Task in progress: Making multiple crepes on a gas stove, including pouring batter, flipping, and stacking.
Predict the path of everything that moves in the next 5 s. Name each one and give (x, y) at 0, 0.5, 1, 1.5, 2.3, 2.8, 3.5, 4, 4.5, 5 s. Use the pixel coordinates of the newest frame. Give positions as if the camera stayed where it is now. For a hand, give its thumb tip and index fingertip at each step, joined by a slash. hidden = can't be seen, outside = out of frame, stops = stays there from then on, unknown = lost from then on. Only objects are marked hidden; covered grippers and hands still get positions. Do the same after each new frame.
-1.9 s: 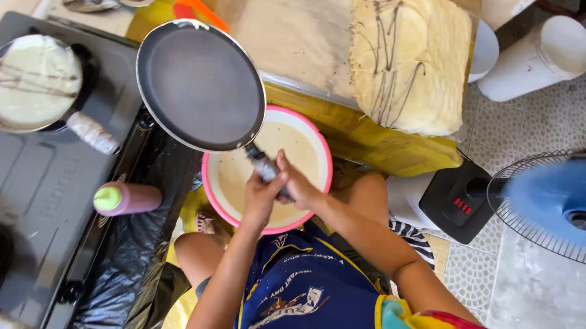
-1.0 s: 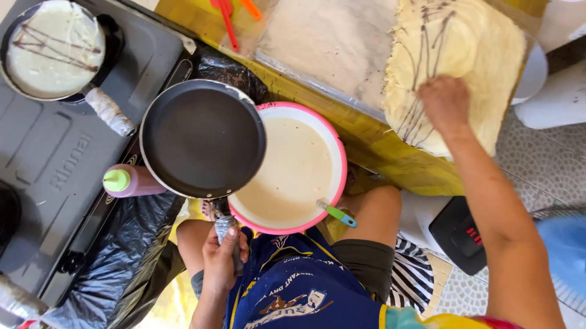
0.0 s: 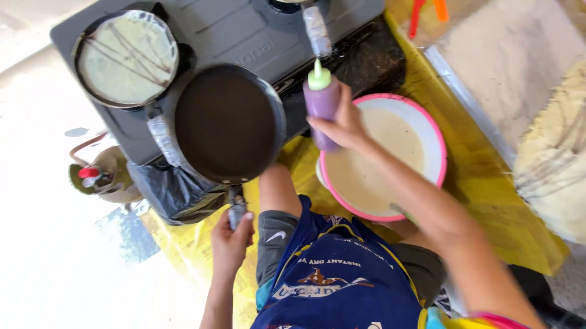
black crepe pan with wrapped handle: (229, 124) (388, 167) (352, 116) (177, 76) (376, 119) (381, 141) (377, 136) (405, 117) (417, 172) (428, 167)
purple squeeze bottle with green cap: (322, 108) (417, 195) (461, 150) (302, 100) stops
ladle with green handle: (399, 210) (399, 210) (399, 210) (414, 202) (442, 187) (444, 192) (459, 149) (449, 173) (437, 177) (496, 173)
left hand: (250, 214)/(247, 223) (353, 219)/(343, 226) (326, 202)/(321, 205) (237, 187)/(226, 198) (327, 189)/(311, 185) (344, 184)/(332, 188) (340, 180)/(338, 194) (368, 184)/(366, 194) (377, 200)/(365, 208) (376, 220)/(371, 224)
right hand: (310, 120)/(335, 84) (430, 220)/(425, 188) (444, 166)/(473, 119) (286, 125)/(314, 83) (470, 212)/(470, 209) (482, 232)/(485, 216) (493, 202)/(498, 184) (499, 228)/(495, 211) (467, 225)/(474, 208) (525, 237)/(533, 220)

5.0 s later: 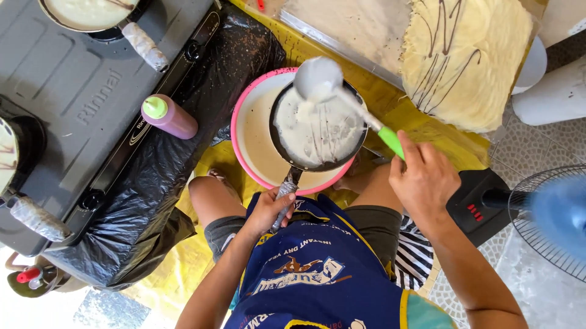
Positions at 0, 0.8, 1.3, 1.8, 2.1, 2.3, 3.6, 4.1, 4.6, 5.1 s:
black crepe pan with wrapped handle: (319, 125) (286, 126) (300, 137) (281, 128) (291, 135) (254, 104) hidden hidden outside outside
black crepe pan with wrapped handle: (7, 157) (7, 157) (7, 157) (7, 157) (7, 157) outside (450, 21) outside (57, 173) (201, 161)
purple squeeze bottle with green cap: (169, 117) (169, 117) (169, 117) (169, 117) (169, 117) (169, 117) (169, 117) (169, 117) (169, 117) (245, 157)
ladle with green handle: (357, 108) (348, 153) (338, 174) (343, 176) (345, 177) stops
left hand: (295, 195)/(295, 200) (238, 174)/(235, 191) (251, 183)/(250, 188) (274, 185)/(265, 192) (258, 182)/(254, 189) (206, 179)/(209, 186) unknown
right hand: (405, 153)/(401, 136) (379, 173)/(378, 157) (359, 183)/(349, 173) (292, 169)/(293, 165) (123, 208)/(130, 201) (1, 210)/(16, 219) (482, 93)/(493, 63) (397, 86)/(398, 84) (202, 147)/(211, 141) (233, 184)/(234, 140)

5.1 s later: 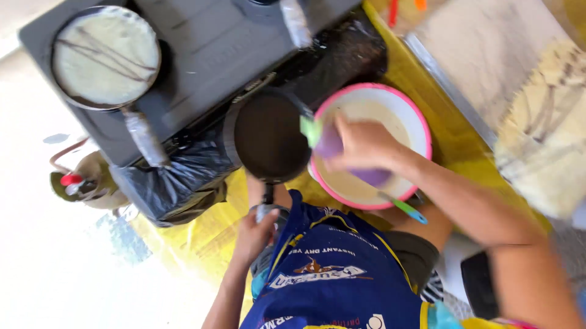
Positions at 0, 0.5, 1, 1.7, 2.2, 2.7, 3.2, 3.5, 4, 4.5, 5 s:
black crepe pan with wrapped handle: (271, 135) (371, 154) (294, 109) (294, 122) (348, 133) (365, 134) (352, 118) (354, 102) (385, 146) (394, 144) (375, 134)
purple squeeze bottle with green cap: (341, 149) (408, 176) (390, 120) (263, 92) stops
ladle with green handle: (401, 207) (401, 207) (401, 207) (401, 207) (427, 167) (419, 163) (441, 124) (436, 137) (425, 147) (442, 156) (448, 164)
left hand: (276, 211)/(273, 223) (341, 213)/(335, 220) (290, 203)/(287, 213) (285, 209)/(276, 224) (316, 184)/(296, 189) (331, 171)/(322, 182) (319, 165)/(320, 182) (335, 178)/(337, 187) (349, 172)/(342, 189) (348, 197)/(342, 206) (337, 188)/(321, 193)
right hand: (323, 169)/(335, 130) (411, 205)/(423, 181) (373, 131)/(393, 99) (371, 183)/(371, 178) (449, 185)/(449, 184) (459, 203)/(458, 188) (481, 175)/(481, 159) (491, 189)/(480, 169) (460, 196)/(462, 176) (478, 212)/(482, 193) (472, 213)/(485, 198)

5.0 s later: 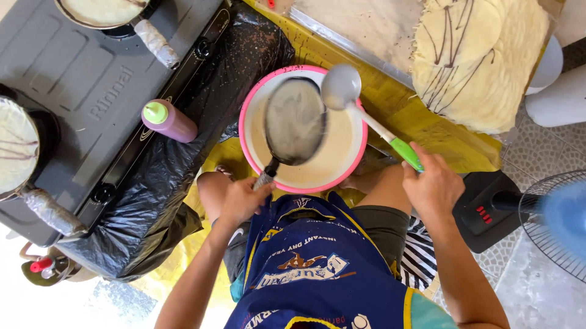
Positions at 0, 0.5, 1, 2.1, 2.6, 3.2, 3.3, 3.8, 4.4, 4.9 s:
black crepe pan with wrapped handle: (295, 121) (303, 133) (293, 125) outside outside stops
black crepe pan with wrapped handle: (103, 10) (103, 10) (103, 10) outside outside outside outside outside (64, 184) (197, 161)
purple squeeze bottle with green cap: (169, 121) (169, 121) (169, 121) (169, 121) (169, 121) (169, 121) (169, 121) (169, 121) (174, 123) (268, 163)
ladle with green handle: (374, 123) (346, 168) (342, 173) (357, 178) stops
left hand: (274, 186)/(264, 196) (257, 186)/(248, 192) (262, 180)/(250, 188) (152, 30)/(169, 43) (135, 48)/(167, 55) (236, 156)/(261, 164) (254, 158)/(268, 169) (310, 159)/(303, 150) (184, 247)/(170, 243) (232, 234)/(226, 242)
right hand: (406, 163)/(413, 144) (368, 184)/(365, 174) (340, 179)/(352, 182) (357, 59)/(339, 53) (485, 47)/(488, 41) (506, 25)/outside (509, 15)/outside (412, 8)/outside (172, 148)/(185, 101) (260, 194)/(259, 151)

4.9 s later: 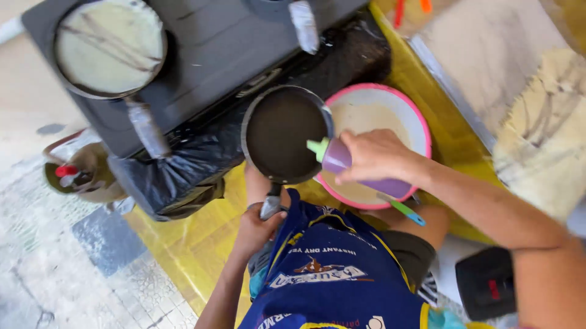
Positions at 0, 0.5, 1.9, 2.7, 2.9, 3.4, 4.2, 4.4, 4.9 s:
black crepe pan with wrapped handle: (287, 134) (374, 147) (375, 137) (365, 130) (366, 133) (360, 114) (397, 141) (403, 147) (404, 143)
purple squeeze bottle with green cap: (353, 163) (417, 160) (282, 86) stops
ladle with green handle: (400, 208) (400, 208) (400, 208) (437, 177) (429, 172) (442, 132) (437, 151) (429, 151) (456, 157)
left hand: (285, 214)/(275, 218) (345, 214)/(332, 217) (342, 211)/(328, 220) (330, 172)/(305, 175) (335, 172)/(323, 180) (329, 158)/(323, 172) (366, 169)/(355, 183) (368, 182)/(354, 190) (361, 190)/(351, 198)
right hand: (336, 188)/(345, 148) (405, 180)/(431, 162) (439, 183)/(436, 181) (474, 208)/(477, 198) (466, 209)/(470, 192) (476, 185)/(480, 167) (463, 201)/(470, 181) (450, 198)/(458, 182) (469, 206)/(485, 191)

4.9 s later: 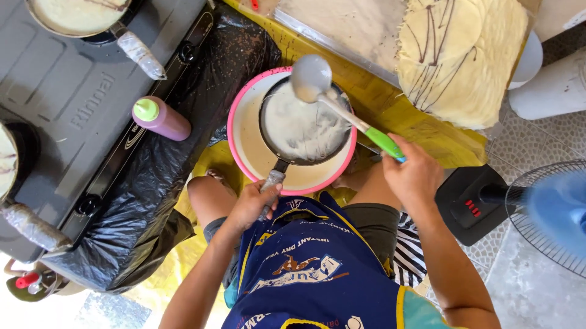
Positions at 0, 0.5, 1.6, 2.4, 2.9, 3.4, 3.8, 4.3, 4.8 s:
black crepe pan with wrapped handle: (7, 163) (7, 163) (7, 163) (4, 40) (296, 84) (451, 26) (444, 32) (201, 58) (102, 186)
black crepe pan with wrapped handle: (305, 122) (283, 123) (283, 132) (96, 110) outside outside outside stops
ladle with green handle: (350, 116) (335, 166) hidden (343, 182) stops
left hand: (282, 185)/(279, 195) (245, 186)/(226, 193) (198, 207)/(189, 200) (113, 193)/(128, 194) (9, 218)/(40, 213) (152, 227)/(174, 239) (168, 214)/(186, 226) (284, 181)/(268, 160) (165, 263)/(164, 267)
right hand: (383, 155)/(390, 136) (364, 182)/(359, 171) (175, 213)/(176, 204) (48, 138)/(38, 152) (351, 171)/(325, 161) (465, 120)/(482, 91) (486, 103)/(492, 74) (288, 143)/(277, 157) (160, 151)/(170, 104)

